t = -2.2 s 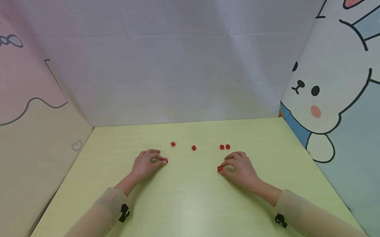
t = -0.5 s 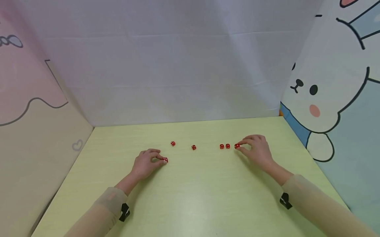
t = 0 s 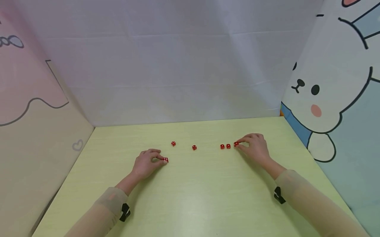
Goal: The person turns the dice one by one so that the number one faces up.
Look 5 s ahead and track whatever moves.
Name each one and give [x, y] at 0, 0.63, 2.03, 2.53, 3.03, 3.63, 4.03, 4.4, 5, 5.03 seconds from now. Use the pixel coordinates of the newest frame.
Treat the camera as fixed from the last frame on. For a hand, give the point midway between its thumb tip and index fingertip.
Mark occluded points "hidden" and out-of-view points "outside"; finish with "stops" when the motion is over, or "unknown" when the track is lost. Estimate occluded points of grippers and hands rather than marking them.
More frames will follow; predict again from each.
right hand: [237, 145] [235, 145] [241, 145] [239, 149] [235, 157] [219, 162] [203, 159] [197, 152] [194, 146] [194, 146]

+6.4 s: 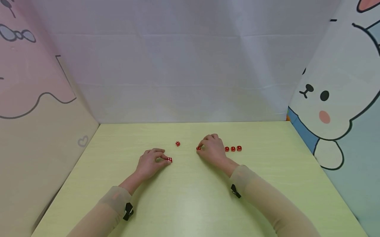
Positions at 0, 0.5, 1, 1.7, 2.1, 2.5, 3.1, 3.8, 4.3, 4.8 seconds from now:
red die with white pips: [198, 149] [200, 149] [209, 154] [226, 166] [226, 172] stops
right hand: [197, 150] [199, 150] [208, 155] [225, 168] [226, 173] stops

